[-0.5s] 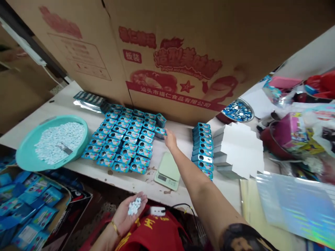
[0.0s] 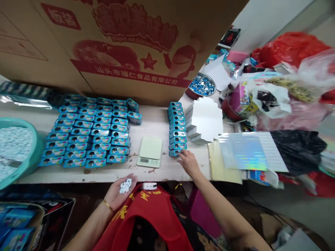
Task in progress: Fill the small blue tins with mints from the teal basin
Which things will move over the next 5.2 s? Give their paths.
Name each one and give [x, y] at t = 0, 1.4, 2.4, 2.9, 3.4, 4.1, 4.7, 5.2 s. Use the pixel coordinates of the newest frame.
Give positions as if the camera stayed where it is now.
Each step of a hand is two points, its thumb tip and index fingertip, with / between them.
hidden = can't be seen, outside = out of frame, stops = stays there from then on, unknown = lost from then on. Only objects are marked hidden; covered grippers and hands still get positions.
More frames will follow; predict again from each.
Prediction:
handful of white mints: [126, 186] [136, 192] [139, 166] [140, 156] [130, 183] [135, 195] [134, 189] [135, 166]
small blue tin: [176, 153] [153, 150] [144, 155] [151, 153] [152, 153] [153, 153] [153, 153] [145, 161]
left hand: [128, 179]/[131, 174] [139, 182]/[141, 181] [141, 151]/[145, 151] [140, 150]/[141, 148] [131, 175]/[133, 173] [138, 186]/[140, 185] [135, 182]/[138, 180] [136, 159]/[137, 158]
right hand: [180, 159]/[178, 154] [142, 190]/[138, 187] [145, 167]/[134, 165] [159, 155]/[155, 148] [159, 158]/[161, 148] [142, 194]/[136, 188] [158, 159]/[159, 148] [151, 165]/[146, 157]

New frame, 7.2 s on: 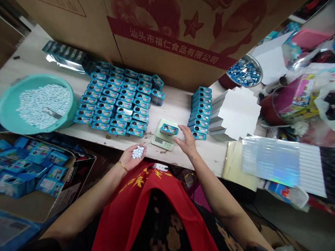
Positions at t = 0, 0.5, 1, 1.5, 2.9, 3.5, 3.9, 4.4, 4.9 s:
handful of white mints: [138, 152] [130, 154] [129, 145] [140, 133] [144, 155] [144, 163] [141, 157] [136, 154] [136, 156]
small blue tin: [170, 130] [166, 123] [155, 102] [158, 101] stops
small blue tin: [198, 136] [198, 136] [198, 136] [198, 136] [171, 133] [171, 134] [171, 134] [166, 118] [156, 108]
left hand: [139, 147]/[142, 145] [131, 148]/[133, 146] [130, 139]/[133, 137] [141, 126]/[144, 125] [146, 149]/[149, 147] [146, 156]/[150, 155] [142, 150]/[146, 149] [137, 148]/[141, 146] [137, 150]/[141, 148]
right hand: [173, 138]/[178, 125] [168, 125]/[168, 117] [155, 108]/[154, 101] [145, 121]/[143, 122] [159, 148]/[158, 143] [176, 150]/[178, 144] [176, 141]/[181, 132] [169, 123]/[169, 115] [156, 127]/[156, 121]

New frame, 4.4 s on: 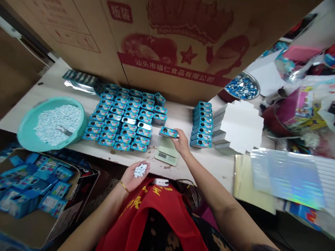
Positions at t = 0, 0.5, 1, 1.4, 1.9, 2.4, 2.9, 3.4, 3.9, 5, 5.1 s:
handful of white mints: [140, 170] [140, 172] [155, 171] [157, 174] [151, 175] [151, 175] [154, 171] [166, 167] [174, 163] [147, 173] [149, 174]
small blue tin: [169, 132] [160, 123] stops
small blue tin: [202, 144] [202, 144] [202, 143] [191, 151] [190, 156] stops
left hand: [141, 164]/[145, 161] [141, 165]/[145, 163] [158, 165]/[161, 163] [159, 167]/[163, 166] [152, 168]/[156, 166] [152, 169]/[155, 167] [155, 166]/[159, 164] [169, 160]/[172, 160] [176, 157]/[179, 155] [149, 167]/[152, 164] [150, 168]/[153, 165]
right hand: [172, 137]/[172, 130] [160, 141]/[160, 135] [200, 147]/[199, 142] [196, 155]/[192, 153] [205, 162]/[207, 155] [198, 162]/[202, 151] [194, 160]/[197, 148] [172, 169]/[169, 163] [184, 160]/[178, 157] [199, 172]/[197, 172] [203, 172]/[202, 171]

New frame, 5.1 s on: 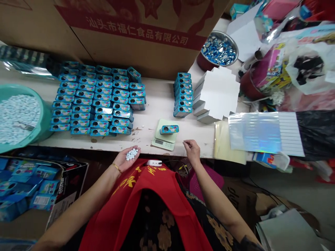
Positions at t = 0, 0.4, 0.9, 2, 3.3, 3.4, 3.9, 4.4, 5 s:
handful of white mints: [132, 154] [131, 155] [126, 158] [137, 158] [144, 145] [141, 148] [141, 155] [144, 151] [138, 154]
left hand: [132, 149]/[135, 146] [132, 150]/[135, 147] [127, 153]/[130, 149] [141, 151]/[144, 149] [145, 140]/[149, 137] [143, 143]/[148, 139] [142, 149]/[147, 146] [145, 146]/[150, 143] [140, 148]/[145, 145]
right hand: [184, 143]/[183, 142] [170, 131]/[168, 129] [145, 133]/[141, 130] [144, 158]/[139, 153] [173, 129]/[169, 127] [174, 129]/[171, 128] [153, 152]/[149, 147] [157, 144]/[154, 142] [182, 129]/[180, 126]

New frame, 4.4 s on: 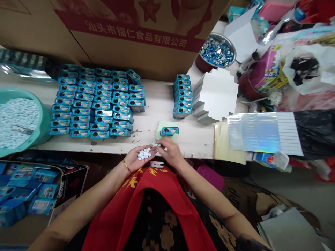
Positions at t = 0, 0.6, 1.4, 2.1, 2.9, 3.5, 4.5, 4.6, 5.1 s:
handful of white mints: [144, 153] [139, 156] [146, 152] [124, 154] [128, 153] [132, 154] stops
small blue tin: [170, 131] [170, 131] [170, 131] [149, 119] [138, 111] stops
small blue tin: [183, 112] [183, 112] [183, 112] [183, 112] [176, 114] [169, 130] [168, 130] [168, 130] [164, 131]
left hand: [146, 148]/[151, 145] [140, 151]/[145, 146] [147, 145]/[151, 145] [126, 146]/[128, 145] [129, 147]/[132, 145] [134, 148]/[137, 146] [133, 149]/[136, 147] [134, 149]/[137, 146] [136, 149]/[139, 148]
right hand: [158, 146]/[155, 144] [182, 131]/[180, 128] [171, 138]/[169, 133] [152, 122]/[148, 115] [179, 117]/[177, 118] [180, 129]/[178, 127] [175, 131]/[173, 128] [175, 132]/[173, 129] [169, 133]/[168, 132]

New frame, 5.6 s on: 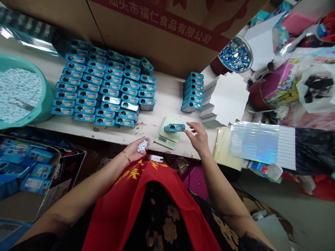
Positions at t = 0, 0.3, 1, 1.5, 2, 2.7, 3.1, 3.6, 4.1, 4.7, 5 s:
handful of white mints: [142, 146] [142, 147] [147, 140] [151, 134] [153, 136] [139, 142] [132, 145] [129, 146] [116, 148] [127, 147] [135, 143]
small blue tin: [175, 128] [175, 128] [175, 128] [165, 133] [167, 135] [177, 130] [177, 130] [176, 130] [144, 111] [146, 109] [146, 109]
small blue tin: [192, 106] [192, 106] [192, 106] [192, 106] [192, 106] [192, 106] [192, 106] [192, 106] [192, 106] [185, 109] [170, 128]
left hand: [146, 139]/[149, 139] [145, 139]/[148, 140] [149, 134]/[152, 134] [153, 126]/[156, 127] [156, 127]/[159, 129] [141, 135]/[143, 135] [134, 138]/[137, 138] [131, 139]/[133, 138] [120, 139]/[122, 137] [129, 140]/[130, 139] [137, 137]/[140, 136]
right hand: [186, 130]/[186, 123] [188, 129]/[188, 123] [177, 131]/[179, 122] [171, 137]/[168, 129] [174, 140]/[172, 131] [183, 135]/[188, 125] [186, 137]/[194, 125] [176, 137]/[179, 126] [151, 116]/[150, 107] [190, 110]/[187, 111] [174, 131]/[172, 129]

